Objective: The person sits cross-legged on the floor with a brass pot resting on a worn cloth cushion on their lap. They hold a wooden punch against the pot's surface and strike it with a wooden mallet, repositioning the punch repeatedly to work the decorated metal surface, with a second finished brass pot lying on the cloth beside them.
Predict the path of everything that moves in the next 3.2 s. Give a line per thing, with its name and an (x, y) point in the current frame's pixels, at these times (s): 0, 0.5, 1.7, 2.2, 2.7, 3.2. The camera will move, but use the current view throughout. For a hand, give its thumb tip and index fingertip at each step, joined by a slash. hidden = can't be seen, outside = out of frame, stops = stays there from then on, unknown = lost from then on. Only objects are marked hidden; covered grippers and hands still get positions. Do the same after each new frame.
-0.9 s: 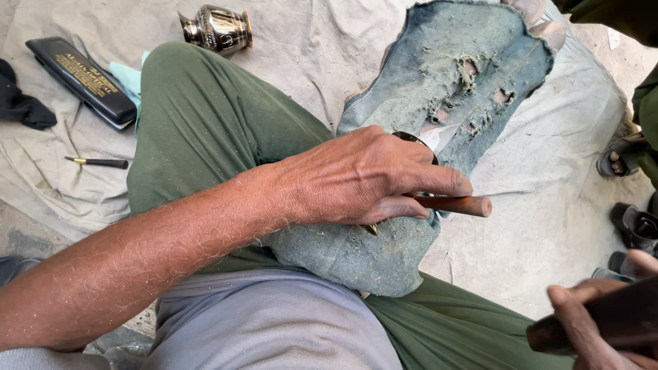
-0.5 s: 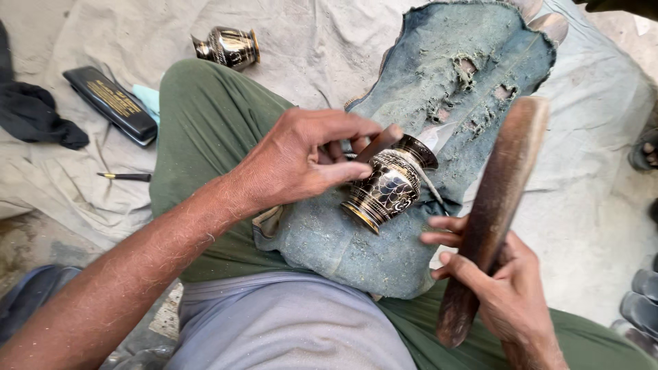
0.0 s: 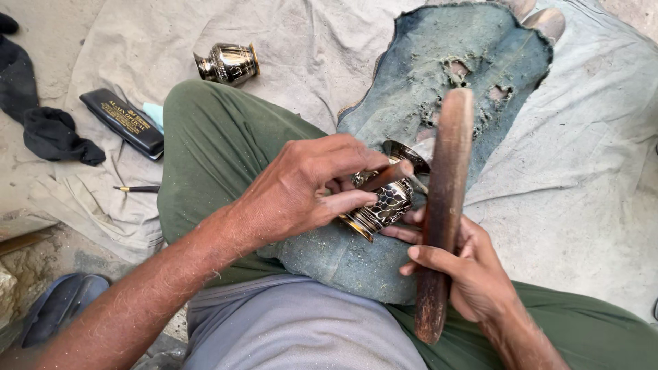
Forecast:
wooden punch: (386, 177) (430, 168) (448, 189) (448, 191) (437, 165) (442, 166)
long wooden mallet: (444, 214) (597, 257) outside (607, 230) (609, 145) (648, 131)
left hand: (371, 203)/(388, 161) (419, 204)/(445, 143) (423, 216)/(462, 166) (429, 210)/(466, 167) (427, 199)/(439, 143) (427, 204)/(445, 149)
right hand: (417, 249)/(417, 216) (531, 280)/(564, 238) (602, 271)/(627, 253) (601, 263)/(616, 230) (611, 231)/(616, 215) (598, 209)/(598, 190)

